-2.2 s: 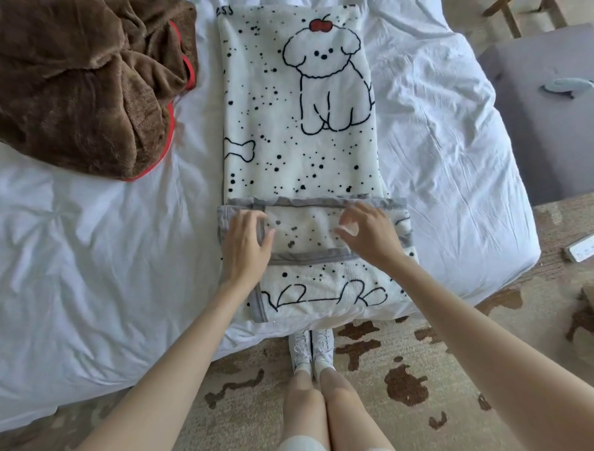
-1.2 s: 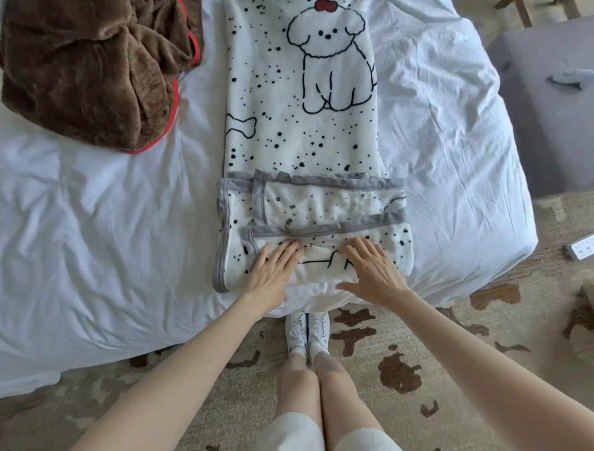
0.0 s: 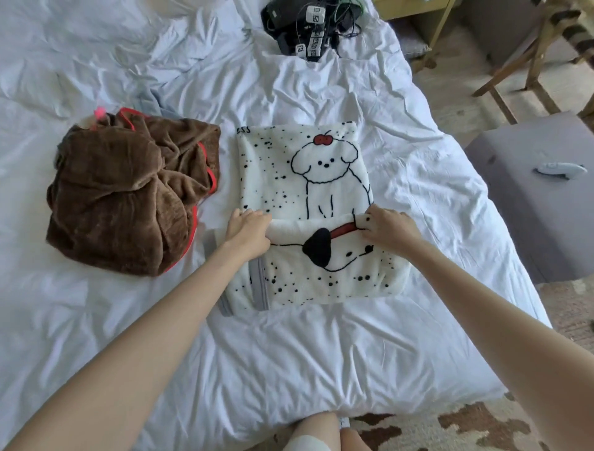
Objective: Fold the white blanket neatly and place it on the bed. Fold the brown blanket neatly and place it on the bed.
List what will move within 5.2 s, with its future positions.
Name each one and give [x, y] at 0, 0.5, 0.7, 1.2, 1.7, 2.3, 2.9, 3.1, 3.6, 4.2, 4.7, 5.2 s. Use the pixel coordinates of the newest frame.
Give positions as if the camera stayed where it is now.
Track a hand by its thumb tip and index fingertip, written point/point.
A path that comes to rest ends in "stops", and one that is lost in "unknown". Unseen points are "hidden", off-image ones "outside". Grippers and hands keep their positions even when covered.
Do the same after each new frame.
white dotted blanket with dog print: [308, 219] [306, 204] [306, 206] [305, 209] [305, 220] [315, 203] [316, 203] [314, 206] [348, 223] [423, 244] [412, 249] [412, 251]
left hand: [260, 235]/[267, 227] [267, 219]/[268, 197] [272, 239]/[272, 223] [291, 293]/[286, 244] [274, 287]/[286, 261] [271, 176]/[279, 166] [278, 177]/[250, 160] [277, 177]/[255, 167] [303, 196]/[285, 192] [380, 224]/[357, 205] [395, 231]/[388, 210] [390, 230]/[376, 212]
right hand: [367, 229]/[372, 223] [362, 217]/[360, 194] [344, 242]/[343, 233] [345, 284]/[341, 245] [346, 279]/[344, 266] [353, 188]/[360, 180] [355, 187]/[389, 185] [355, 188]/[377, 191] [401, 196]/[412, 196] [479, 214]/[496, 191] [437, 230]/[435, 206] [443, 224]/[443, 201]

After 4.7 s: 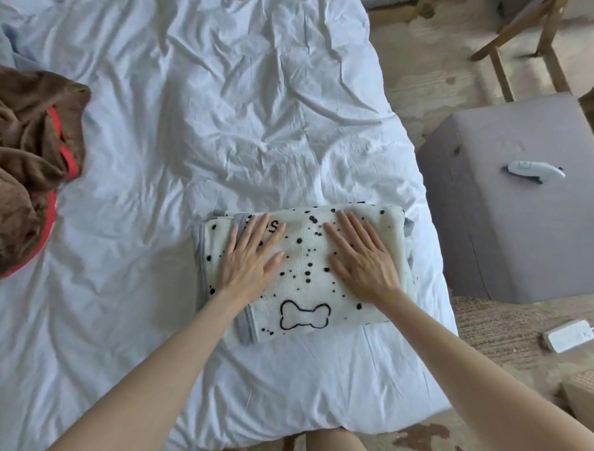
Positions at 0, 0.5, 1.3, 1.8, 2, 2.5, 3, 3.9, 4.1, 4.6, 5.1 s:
white dotted blanket with dog print: [304, 272] [291, 298] hidden hidden hidden hidden hidden hidden hidden hidden hidden
brown blanket with red trim: [30, 163] [30, 163] [30, 163] [30, 163] [35, 173] [12, 169] outside outside outside [43, 108] [36, 195]
left hand: [278, 251]/[276, 222] [271, 249]/[264, 222] outside outside outside outside outside unknown
right hand: [333, 254]/[334, 221] [337, 247]/[348, 215] [1, 239]/[22, 222] outside outside outside outside unknown

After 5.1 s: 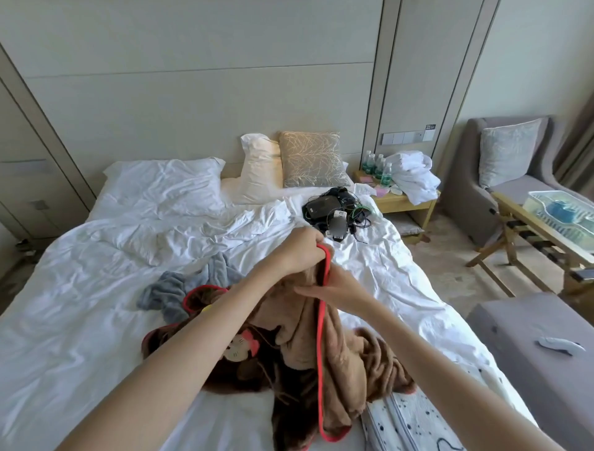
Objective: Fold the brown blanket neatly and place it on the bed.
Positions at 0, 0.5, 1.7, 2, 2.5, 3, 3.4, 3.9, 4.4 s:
brown blanket with red trim: [302, 344] [303, 329] [310, 343] [304, 352] [307, 347] [285, 346] [268, 332] [250, 256] [281, 325]
left hand: [316, 252]/[315, 257] [282, 284]/[271, 289] [305, 241]/[303, 254] [310, 266]/[304, 269] [301, 258]/[304, 259] [244, 263]/[255, 269] [169, 266]/[162, 275] [102, 157]/[105, 159] [244, 234]/[258, 237]
right hand: [297, 291]/[307, 276] [353, 236]/[350, 234] [335, 241]/[326, 235] [323, 240]/[309, 238] [328, 264]/[311, 249] [301, 290]/[301, 286] [332, 263]/[332, 261] [308, 121]/[310, 125] [267, 250]/[278, 242]

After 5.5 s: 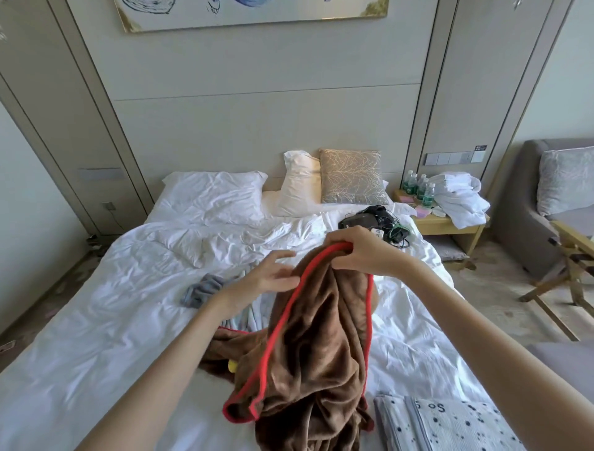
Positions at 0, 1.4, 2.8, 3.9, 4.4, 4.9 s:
brown blanket with red trim: [311, 358] [307, 357] [304, 359] [308, 352] [309, 339] [328, 312]
left hand: [300, 286]/[299, 259] [315, 263]/[319, 267] [310, 257]/[319, 248] [318, 264]/[307, 252] [284, 275]/[282, 263] [285, 276]/[281, 258]
right hand: [335, 263]/[329, 260] [345, 268]/[349, 268] [337, 275]/[336, 270] [331, 246]/[333, 243] [348, 215]/[349, 203] [409, 194]/[413, 182]

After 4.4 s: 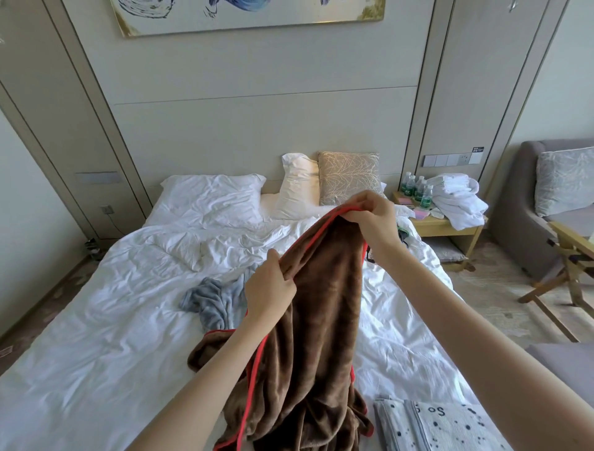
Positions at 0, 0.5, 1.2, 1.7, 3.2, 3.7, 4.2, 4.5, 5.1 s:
brown blanket with red trim: [306, 344] [325, 317] [346, 286] [365, 362] [358, 343] [358, 339] [357, 333] [348, 345] [333, 396]
left hand: [281, 279]/[279, 268] [282, 280]/[279, 262] [289, 233]/[279, 230] [336, 349]/[331, 354] [360, 252]/[360, 251] [345, 272]/[362, 260] [285, 299]/[291, 297] [270, 283]/[274, 281] [201, 222]/[204, 234]
right hand: [345, 219]/[345, 207] [405, 197]/[410, 186] [442, 165]/[446, 158] [423, 247]/[426, 239] [388, 259]/[389, 233] [408, 234]/[398, 224] [458, 238]/[450, 225] [473, 269]/[464, 253] [454, 240]/[465, 246]

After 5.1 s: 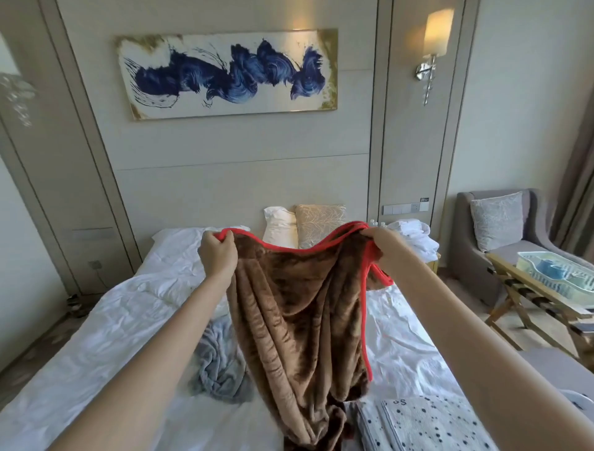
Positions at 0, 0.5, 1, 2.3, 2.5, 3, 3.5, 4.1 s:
brown blanket with red trim: [302, 325] [285, 336] [279, 416] outside outside outside outside outside
left hand: [226, 231]/[226, 239] outside [184, 231]/[182, 237] [315, 396]/[328, 406] [310, 422]/[308, 429] [269, 403]/[275, 390] [174, 431]/[194, 413] outside
right hand: [358, 234]/[363, 237] outside/[385, 16] [364, 239]/[365, 235] [304, 401]/[304, 393] [301, 410]/[305, 401] outside/[336, 445] outside outside

